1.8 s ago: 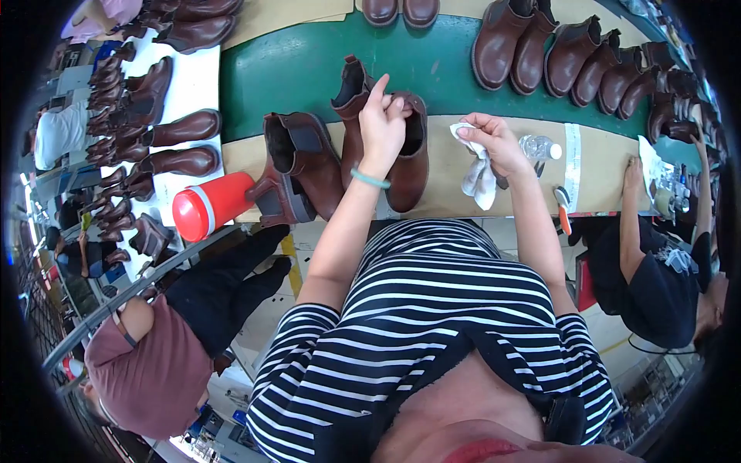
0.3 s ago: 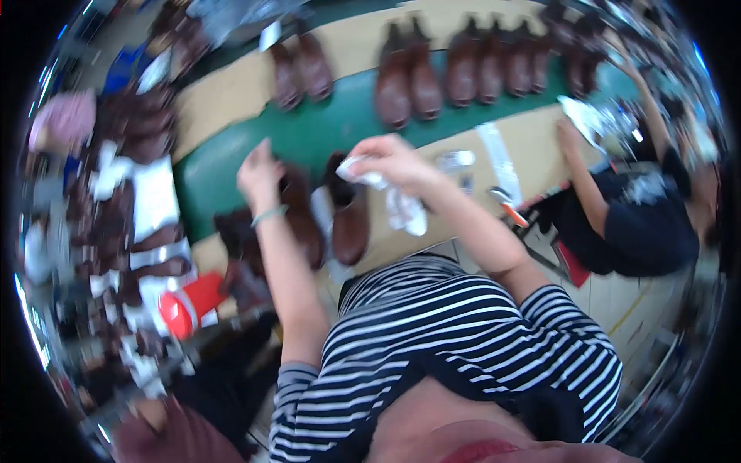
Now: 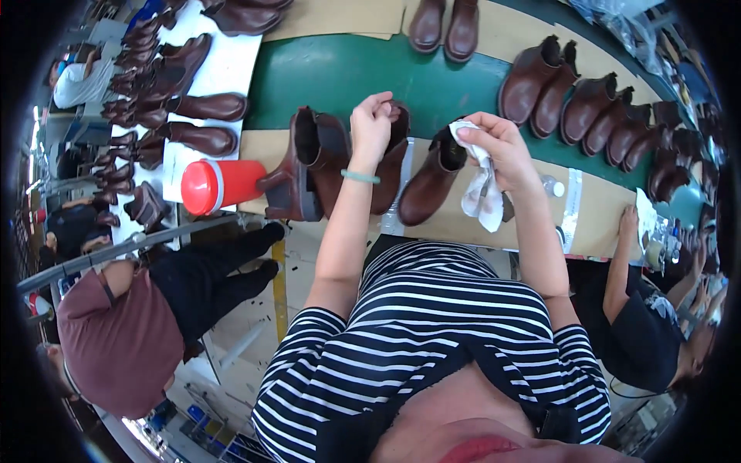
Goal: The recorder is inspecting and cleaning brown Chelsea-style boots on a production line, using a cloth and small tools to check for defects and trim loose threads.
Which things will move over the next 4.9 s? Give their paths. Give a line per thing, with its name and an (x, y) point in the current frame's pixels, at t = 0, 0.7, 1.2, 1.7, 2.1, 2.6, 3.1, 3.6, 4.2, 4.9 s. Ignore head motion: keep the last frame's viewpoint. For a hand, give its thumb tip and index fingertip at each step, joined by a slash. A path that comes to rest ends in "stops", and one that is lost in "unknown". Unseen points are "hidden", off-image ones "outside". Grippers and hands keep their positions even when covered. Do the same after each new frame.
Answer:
brown Chelsea boot: (390, 162) (386, 142) (359, 126) (383, 138) (380, 133) (387, 139) (382, 155) (381, 159) (388, 160) (390, 153)
brown Chelsea boot: (432, 179) (432, 179) (432, 179) (432, 164) (447, 152) (445, 154) (474, 172) stops
white cloth: (480, 188) (428, 186) (504, 233) (448, 227) (459, 231) (460, 230) (470, 234) (478, 237) (483, 236) (495, 267)
left hand: (385, 105)/(391, 95) (371, 157)/(339, 124) (345, 157)/(337, 140) (378, 178)/(360, 166) (382, 170)/(386, 164) (388, 178)/(388, 169) (396, 208)/(358, 192) (398, 212)/(357, 194) (405, 214)/(364, 195) (398, 187)/(365, 167)
right hand: (461, 133)/(457, 130) (388, 160)/(392, 153) (496, 198)/(485, 181) (431, 202)/(427, 206) (438, 194)/(435, 186) (433, 196)/(434, 186) (459, 227)/(471, 213) (458, 235)/(470, 221) (461, 237)/(473, 225) (465, 225)/(477, 206)

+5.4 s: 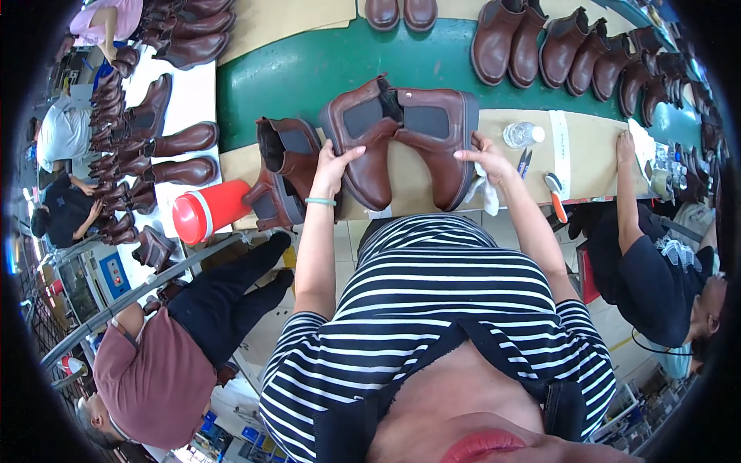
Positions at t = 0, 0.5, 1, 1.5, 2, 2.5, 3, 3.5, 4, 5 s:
brown Chelsea boot: (362, 139) (370, 164) (390, 164) (365, 130) (380, 78) (396, 50) (406, 56) (406, 56) (416, 44) (409, 62)
brown Chelsea boot: (441, 139) (436, 163) (431, 178) (413, 136) (428, 54) (432, 42) (446, 28) (446, 28) (451, 51) (448, 57)
brown Chelsea boot with white insert: (382, 14) (382, 14) (382, 14) (382, 14) (382, 14) (382, 14) (382, 14) outside outside (367, 199)
brown Chelsea boot: (419, 14) (419, 14) (419, 14) (419, 14) (419, 14) (419, 14) (419, 14) outside outside (397, 169)
white cloth: (486, 191) (481, 173) (473, 153) (465, 130) (458, 106) (449, 102) (451, 132) (443, 65) (481, 45) (455, 175)
left hand: (363, 149)/(350, 136) (362, 140)/(364, 111) (372, 151)/(387, 109) (356, 128)/(369, 93) (359, 54)/(369, 49) (374, 49)/(383, 47) outside outside outside (382, 122)/(374, 105)
right hand: (456, 154)/(464, 135) (458, 145)/(456, 114) (456, 149)/(442, 117) (447, 130)/(432, 91) (442, 71)/(439, 49) (443, 68)/(446, 44) (460, 99)/(458, 87) (426, 57)/(440, 42) (430, 35)/(438, 28) (445, 144)/(445, 140)

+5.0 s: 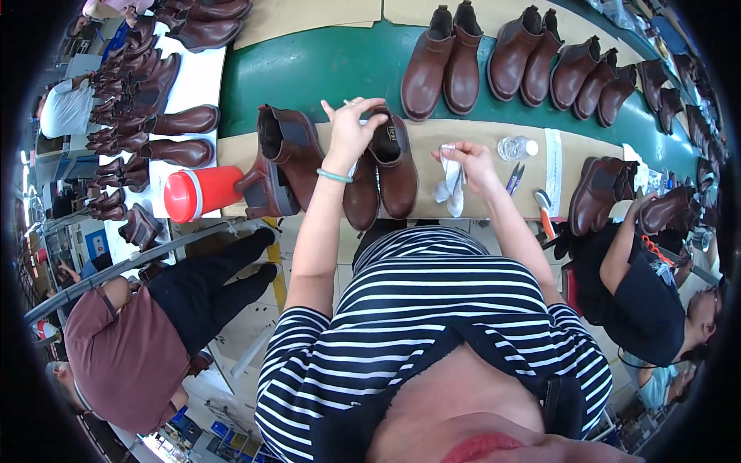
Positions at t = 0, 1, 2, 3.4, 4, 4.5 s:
brown Chelsea boot with white insert: (361, 194) (362, 196) (356, 186) (360, 142) (360, 142) (360, 179)
brown Chelsea boot: (396, 168) (395, 169) (386, 172) (404, 184) (403, 167) (414, 142)
white cloth: (450, 183) (416, 141) (411, 147) (405, 165) (462, 187) (431, 197)
left hand: (386, 121)/(381, 103) (385, 111)/(384, 105) (361, 132)/(353, 120) (391, 180)/(353, 140) (373, 152)/(351, 118) (351, 156)/(346, 140)
right hand: (444, 152)/(445, 147) (385, 103)/(389, 99) (371, 114)/(370, 110) (391, 165)/(393, 160) (425, 156)/(425, 152) (392, 159)/(390, 157)

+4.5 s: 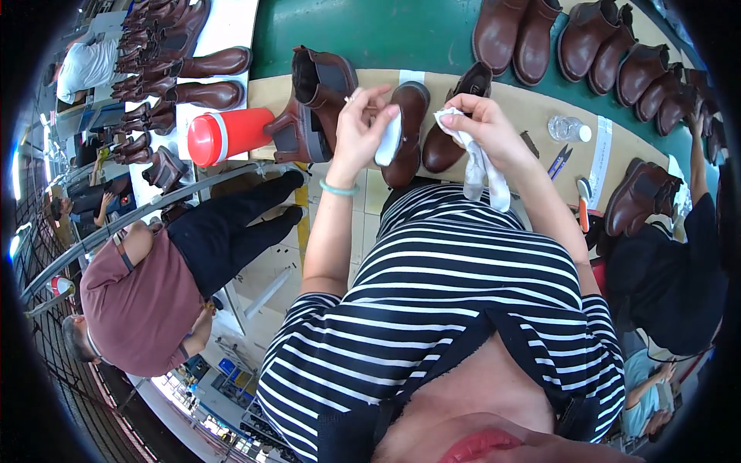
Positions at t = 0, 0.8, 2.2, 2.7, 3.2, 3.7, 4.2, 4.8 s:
brown Chelsea boot with white insert: (404, 137) (407, 138) (385, 116) (374, 117) (376, 125) stops
white cloth: (480, 168) (530, 194) (461, 179) (423, 148) (427, 113) (424, 106) stops
purple thread snips: (559, 162) (559, 162) (437, 140) (398, 98) (373, 78) (365, 76) stops
left hand: (397, 110)/(393, 92) (396, 110)/(405, 94) (358, 71)/(360, 54) (345, 62)/(344, 60) stops
right hand: (442, 120)/(441, 117) (526, 162)/(519, 159) (418, 134)/(415, 120) (383, 94)/(390, 82) (369, 90)/(375, 75) (363, 85)/(365, 73) stops

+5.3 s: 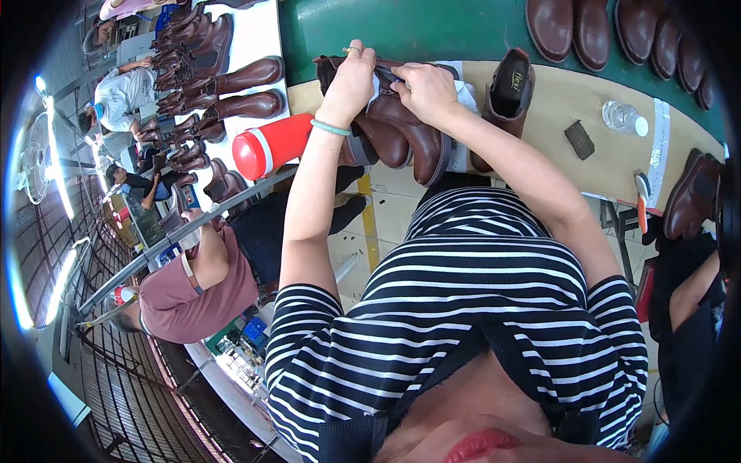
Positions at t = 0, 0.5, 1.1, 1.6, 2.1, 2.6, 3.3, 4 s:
brown Chelsea boot with white insert: (421, 128) (421, 128) (420, 127) (419, 125) (449, 122) (449, 122) (442, 112) (425, 117)
brown Chelsea boot: (507, 101) (507, 101) (507, 101) (507, 101) (507, 101) (507, 101) (502, 108) (521, 123)
white cloth: (465, 96) (465, 93) (464, 91) (467, 100) (593, 216) (560, 200) (523, 184) (573, 181)
purple thread snips: (391, 76) (391, 76) (392, 75) (397, 82) (590, 160) (611, 153) stops
left hand: (370, 65)/(371, 61) (367, 69)/(371, 57) (364, 72)/(371, 55) (361, 65)/(364, 58) (360, 137)/(364, 140) (422, 197)/(421, 203) (415, 167)/(437, 160) (445, 171)/(400, 160)
right hand: (396, 85)/(399, 80) (396, 84)/(399, 79) (397, 84)/(399, 76) (399, 92)/(402, 81) (576, 168)/(582, 148) (608, 162)/(621, 149) (501, 153)/(500, 160) (551, 180)/(561, 160)

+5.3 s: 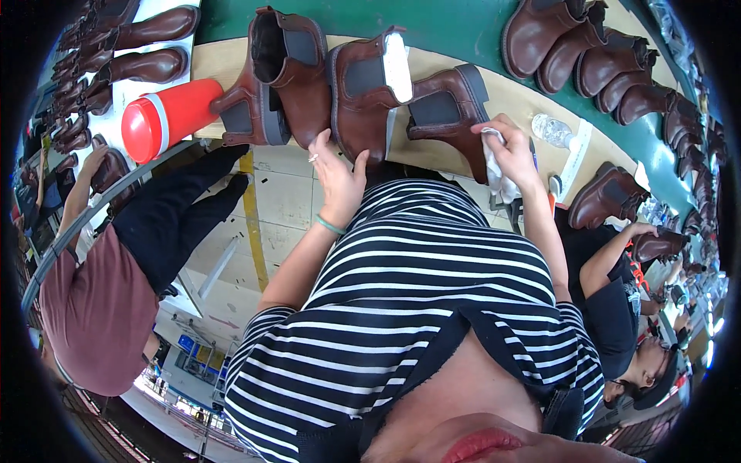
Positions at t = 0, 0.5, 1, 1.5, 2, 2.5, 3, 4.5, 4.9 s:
white cloth: (499, 169) (506, 118) (504, 112) (512, 104) (546, 181) (538, 152) (533, 130) (516, 184) (500, 150)
dark rubber cleaning block: (507, 141) (507, 141) (507, 141) (507, 141) (507, 141) (524, 126) (445, 114) (521, 128) hidden
left hand: (365, 150)/(335, 131) (417, 110)/(400, 91) (422, 107)/(397, 80) (421, 105)/(400, 82) (420, 105)/(399, 80) (418, 100)/(388, 74) (422, 99)/(394, 74) (416, 145)/(399, 116) (375, 131)/(326, 110)
right hand: (487, 136)/(479, 129) (445, 112)/(442, 110) (442, 116)/(435, 110) (451, 110)/(445, 105) (525, 139)/(517, 131) (521, 139)/(530, 126) (465, 113)/(450, 101) (521, 143)/(533, 127) (487, 148)/(493, 123)

